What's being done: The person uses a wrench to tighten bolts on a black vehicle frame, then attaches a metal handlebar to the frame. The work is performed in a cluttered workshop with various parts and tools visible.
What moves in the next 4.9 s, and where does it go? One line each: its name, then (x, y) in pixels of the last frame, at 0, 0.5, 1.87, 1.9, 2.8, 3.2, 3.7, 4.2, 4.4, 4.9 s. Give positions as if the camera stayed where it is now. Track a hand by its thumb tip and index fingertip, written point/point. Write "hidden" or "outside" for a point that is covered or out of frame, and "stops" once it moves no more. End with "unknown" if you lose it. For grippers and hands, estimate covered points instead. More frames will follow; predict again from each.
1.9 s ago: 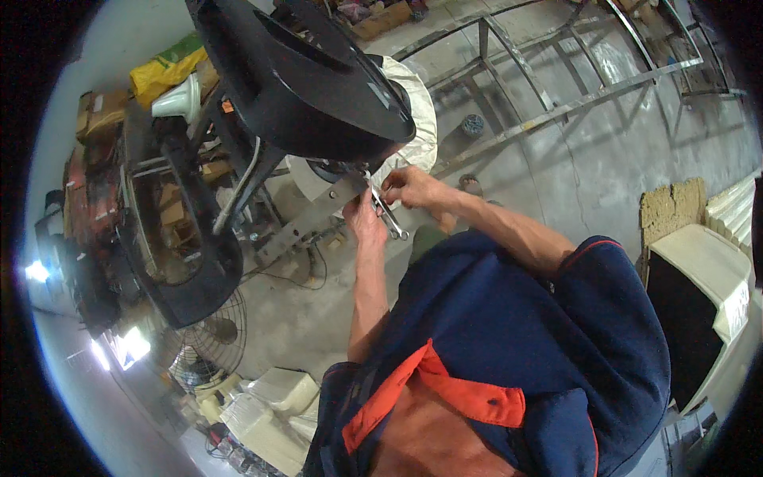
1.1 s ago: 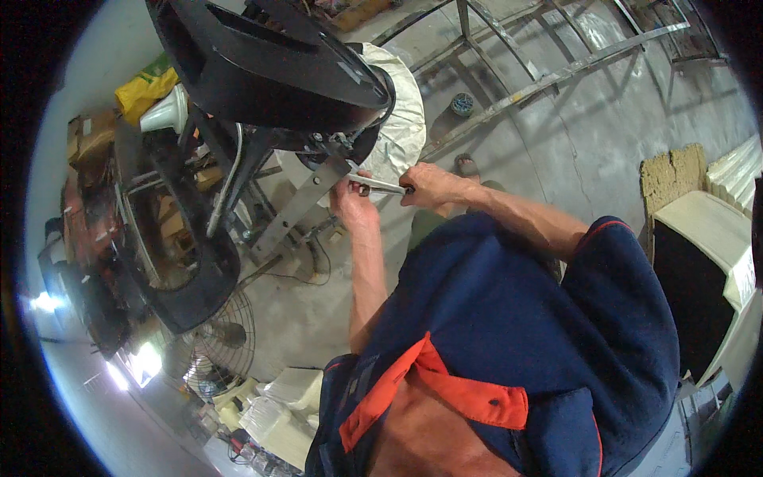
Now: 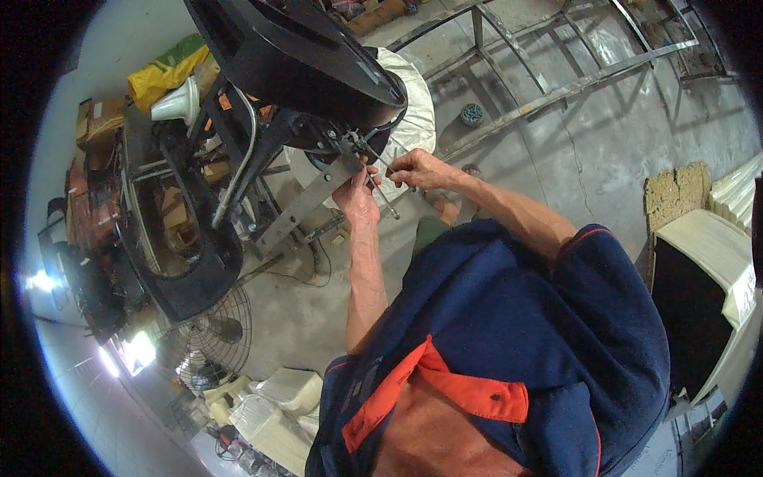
silver combination wrench: (381, 197) (378, 200) (384, 201) (384, 201) (384, 196) (384, 196) (387, 218) (388, 227) (384, 234) (375, 244)
silver combination wrench: (381, 160) (377, 164) (376, 167) (375, 166) (379, 157) (374, 163) (398, 209) (397, 211) (393, 215) (386, 228)
left hand: (364, 162)/(352, 156) (364, 162)/(352, 155) (367, 166)/(374, 172) (366, 168)/(372, 172) (369, 163)/(372, 164) (366, 165)/(370, 164) (378, 184)/(376, 186) (377, 196)/(374, 196) (373, 203)/(370, 201) (365, 214)/(364, 209)
right hand: (394, 178)/(392, 180) (390, 184)/(394, 188) (385, 186)/(394, 185) (382, 186)/(392, 186) (395, 174)/(395, 166) (383, 182)/(392, 180) (391, 165)/(399, 154) (365, 137)/(373, 144) (357, 135)/(367, 141) (338, 123)/(342, 116)

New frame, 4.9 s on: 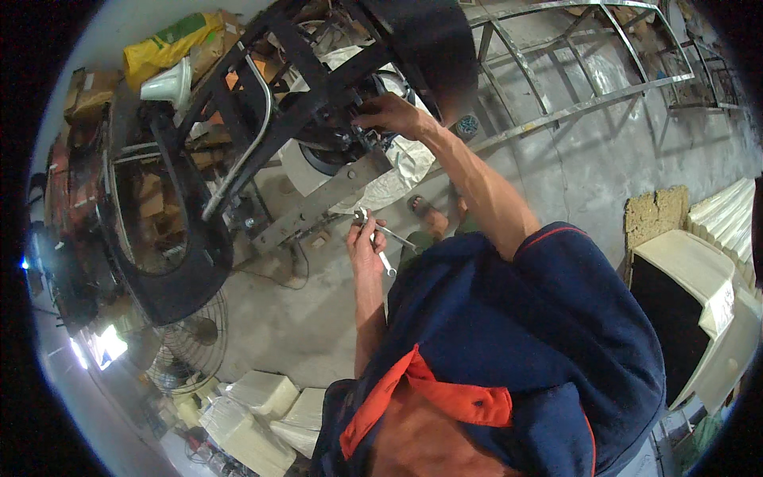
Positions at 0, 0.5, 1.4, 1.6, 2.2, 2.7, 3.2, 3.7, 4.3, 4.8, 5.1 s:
silver combination wrench: (379, 249) (355, 258) (353, 320) (358, 318) (385, 293) (397, 295) (399, 292) (400, 290) (398, 288) hidden hidden
silver combination wrench: (391, 234) (369, 240) (364, 310) (367, 307) (390, 283) (399, 284) (400, 278) (401, 277) (400, 276) hidden hidden
left hand: (370, 218)/(368, 212) (345, 229)/(345, 225) (344, 298)/(346, 299) (352, 296)/(356, 299) (380, 269)/(382, 270) (390, 270)/(392, 275) stops
right hand: (357, 120)/(359, 113) (385, 110)/(382, 118) (409, 142)/(407, 139) (417, 136)/(415, 132) (408, 134)/(408, 129) (407, 134)/(405, 127) (404, 133)/(406, 131) (402, 130)/(407, 132) (403, 132)/(404, 128) stops

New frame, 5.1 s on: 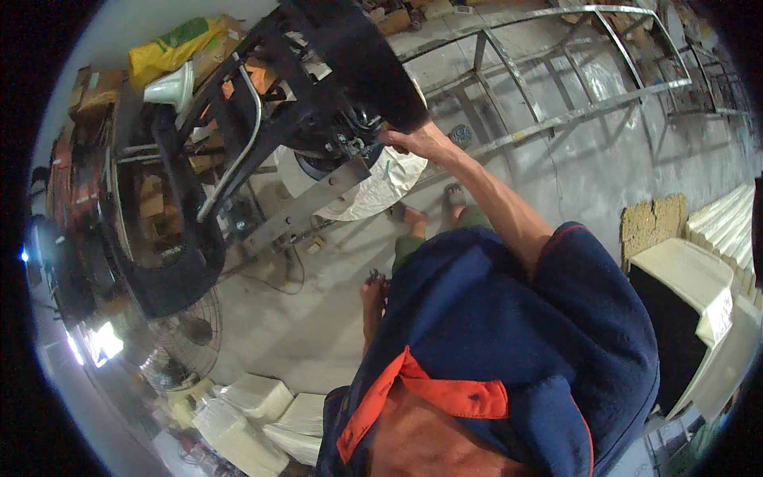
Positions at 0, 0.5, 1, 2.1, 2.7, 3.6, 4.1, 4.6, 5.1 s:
left hand: (383, 274)/(382, 279) (380, 274)/(377, 276) (380, 268)/(379, 271) (384, 271)/(385, 274) (365, 262)/(369, 266) (340, 213)/(341, 210) (344, 211)/(348, 213) (344, 208)/(350, 208) (343, 204)/(349, 203)
right hand: (383, 138)/(388, 135) (386, 142)/(381, 134) (383, 129)/(384, 142) (393, 125)/(388, 148) (391, 120)/(385, 145) (390, 125)/(384, 146) (384, 127)/(384, 147) (378, 147)/(384, 153) (388, 136)/(388, 142)

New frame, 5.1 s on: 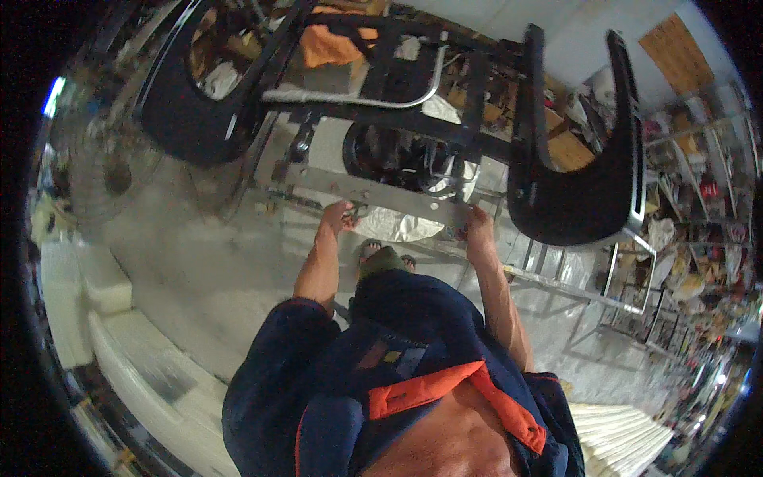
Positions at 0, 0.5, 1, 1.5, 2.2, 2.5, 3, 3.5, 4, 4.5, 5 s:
bent chrome handlebar: (387, 104) (387, 104) (387, 104) (387, 104) (387, 104) (387, 104) (380, 105) (378, 60) (570, 68) (606, 292) (617, 388)
left hand: (347, 205)/(349, 208) (353, 209)/(356, 208) (332, 202)/(334, 197) (317, 195)/(326, 196) (327, 203)/(335, 204) (325, 205)/(330, 204) (313, 200)/(318, 201) (298, 211)/(301, 210) (365, 89)/(362, 75) (404, 100)/(407, 87) (348, 112)/(359, 96)
right hand: (465, 205)/(458, 208) (465, 216)/(459, 216) (469, 216)/(461, 219) (457, 230)/(458, 224) (491, 232)/(491, 235) (445, 141)/(451, 137) (385, 111)/(386, 100) (379, 65)/(384, 55) (578, 57)/(546, 58) (641, 325)/(621, 284) (634, 403)/(629, 382)

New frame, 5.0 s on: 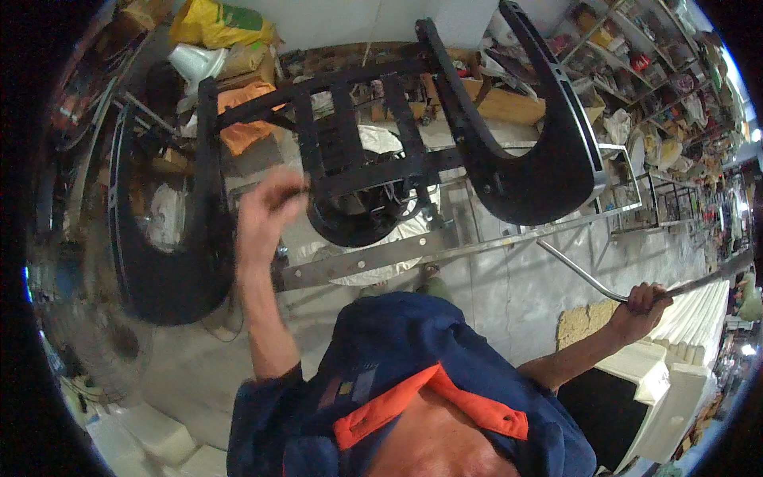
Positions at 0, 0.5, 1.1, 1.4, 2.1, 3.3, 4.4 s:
bent chrome handlebar: (650, 296) (600, 154) (499, 75) (499, 54) (497, 79) hidden (474, 108)
small dark bolt: (300, 190) (373, 307) hidden hidden (388, 215) hidden hidden
left hand: (304, 205)/(305, 185) (383, 309)/(377, 302) (414, 274)/(412, 274) (406, 277)/(404, 275) (399, 223)/(394, 216) (380, 124)/(374, 115) (367, 88)/(362, 84)
right hand: (671, 299)/(657, 286) (605, 154)/(594, 155) (505, 87)/(493, 95) (500, 84)/(489, 91) (507, 79)/(492, 84) (505, 80)/(487, 78) (515, 98)/(496, 95)

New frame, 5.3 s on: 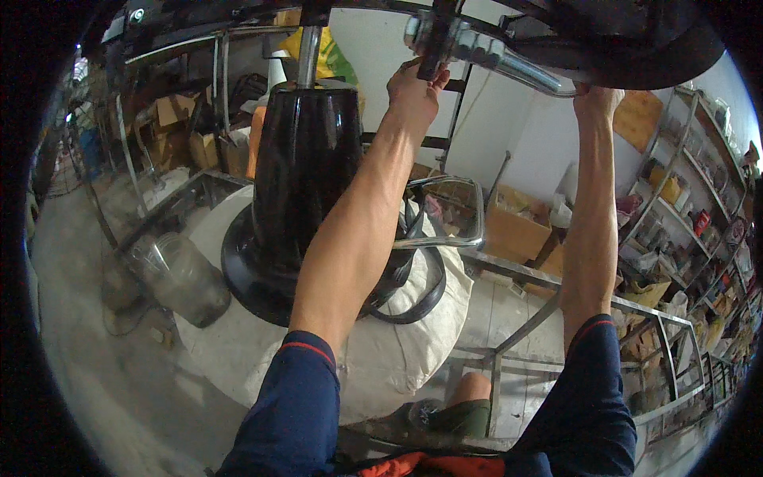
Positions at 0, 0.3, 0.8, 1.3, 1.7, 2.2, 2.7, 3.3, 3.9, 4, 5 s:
bent chrome handlebar: (570, 93) (569, 93) (568, 92) (548, 90) (524, 66) (558, 89) (558, 96) (497, 56) (559, 89) (561, 90) (550, 81)
left hand: (430, 57)/(426, 55) (433, 57)/(427, 56) (432, 56)/(430, 55) (426, 52)/(422, 49) (419, 50)/(418, 49) (423, 55)/(404, 55) (434, 54)/(419, 52) (431, 54)/(412, 54) stops
right hand: (603, 50)/(596, 57) (611, 57)/(600, 54) (615, 46)/(591, 53) (579, 50)/(559, 57) (629, 34)/(596, 47) (619, 49)/(586, 54) (584, 67)/(567, 69) (601, 39)/(581, 43) (607, 52)/(582, 54) (611, 53)/(584, 54) (589, 40)/(567, 46)

